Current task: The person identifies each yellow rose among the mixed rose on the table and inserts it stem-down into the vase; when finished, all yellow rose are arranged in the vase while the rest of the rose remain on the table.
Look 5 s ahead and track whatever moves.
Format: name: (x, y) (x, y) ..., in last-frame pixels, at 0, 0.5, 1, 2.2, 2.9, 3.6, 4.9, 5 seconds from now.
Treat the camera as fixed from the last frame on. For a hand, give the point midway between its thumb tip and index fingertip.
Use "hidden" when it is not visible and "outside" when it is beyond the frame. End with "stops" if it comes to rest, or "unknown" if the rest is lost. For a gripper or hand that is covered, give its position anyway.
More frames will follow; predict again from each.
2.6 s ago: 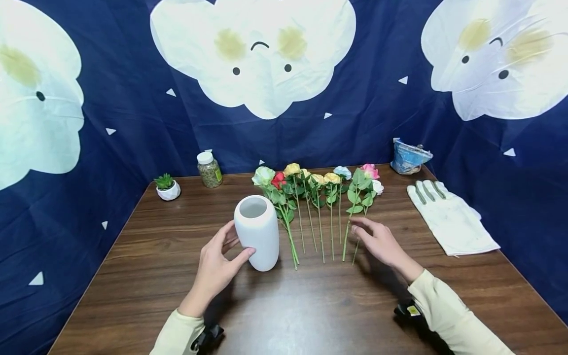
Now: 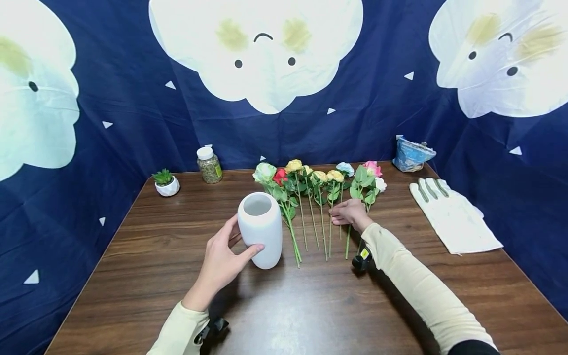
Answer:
yellow rose: (333, 199) (333, 199) (340, 189) (347, 167) (349, 160) (341, 135) (296, 135) (290, 139)
right hand: (323, 212) (326, 211) (331, 202) (335, 180) (332, 174) (315, 155) (273, 160) (269, 163)

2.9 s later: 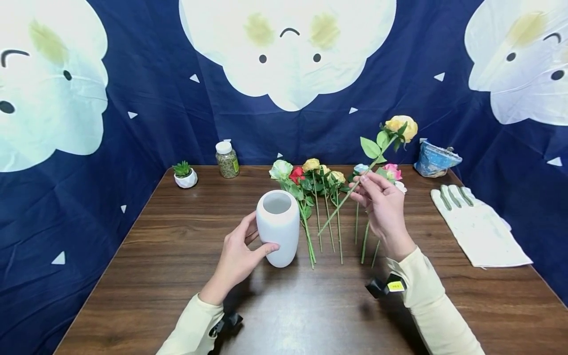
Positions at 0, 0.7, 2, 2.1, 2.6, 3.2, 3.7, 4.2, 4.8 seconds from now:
yellow rose: (375, 162) (369, 136) (323, 133) (316, 137) (302, 142) (287, 145) (278, 149) (273, 152) (269, 155)
right hand: (355, 176) (339, 155) (297, 158) (292, 161) (281, 173) (272, 177) (267, 183) (263, 185) (261, 188)

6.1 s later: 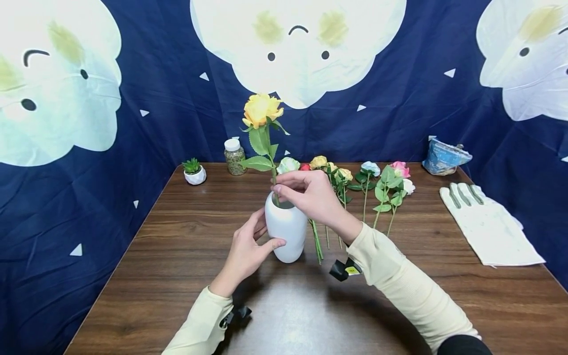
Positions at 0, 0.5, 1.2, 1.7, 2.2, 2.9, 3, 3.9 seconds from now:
yellow rose: (271, 156) (264, 160) (288, 185) stops
right hand: (267, 186) (265, 189) (294, 183) (345, 170) (349, 181) (347, 197) (347, 199) (342, 207)

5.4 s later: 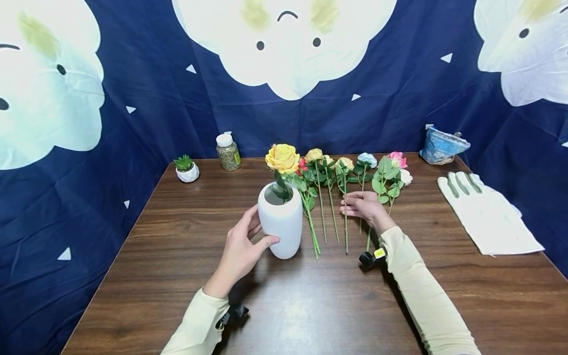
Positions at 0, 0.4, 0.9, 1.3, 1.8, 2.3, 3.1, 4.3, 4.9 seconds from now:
yellow rose: (345, 190) (351, 181) (355, 175) (358, 168) (364, 162) (371, 154) (378, 147) (385, 146) (392, 146)
right hand: (337, 198) (341, 193) (344, 188) (346, 183) (348, 179) (354, 171) (358, 162) stops

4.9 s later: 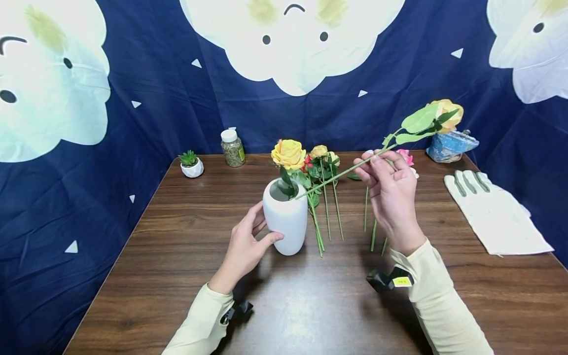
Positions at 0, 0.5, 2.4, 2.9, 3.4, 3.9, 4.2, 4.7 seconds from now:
yellow rose: (401, 142) (404, 143) (343, 137) (336, 137) (321, 141) (318, 143) (303, 182) (297, 186)
right hand: (367, 155) (367, 156) (306, 171) (302, 171) (295, 177) (293, 179) (293, 192) (352, 166)

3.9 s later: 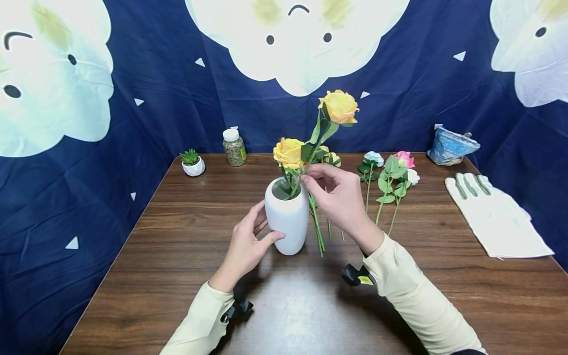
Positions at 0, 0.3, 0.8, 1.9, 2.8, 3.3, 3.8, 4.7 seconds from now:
yellow rose: (320, 143) (304, 182) (298, 186) stops
yellow rose: (322, 158) (322, 158) (322, 158) (322, 158) (322, 158) (322, 158) (322, 158) (324, 180)
right hand: (295, 178) (295, 191) (354, 166) (349, 168) (332, 178) (329, 180) (323, 187) (317, 190)

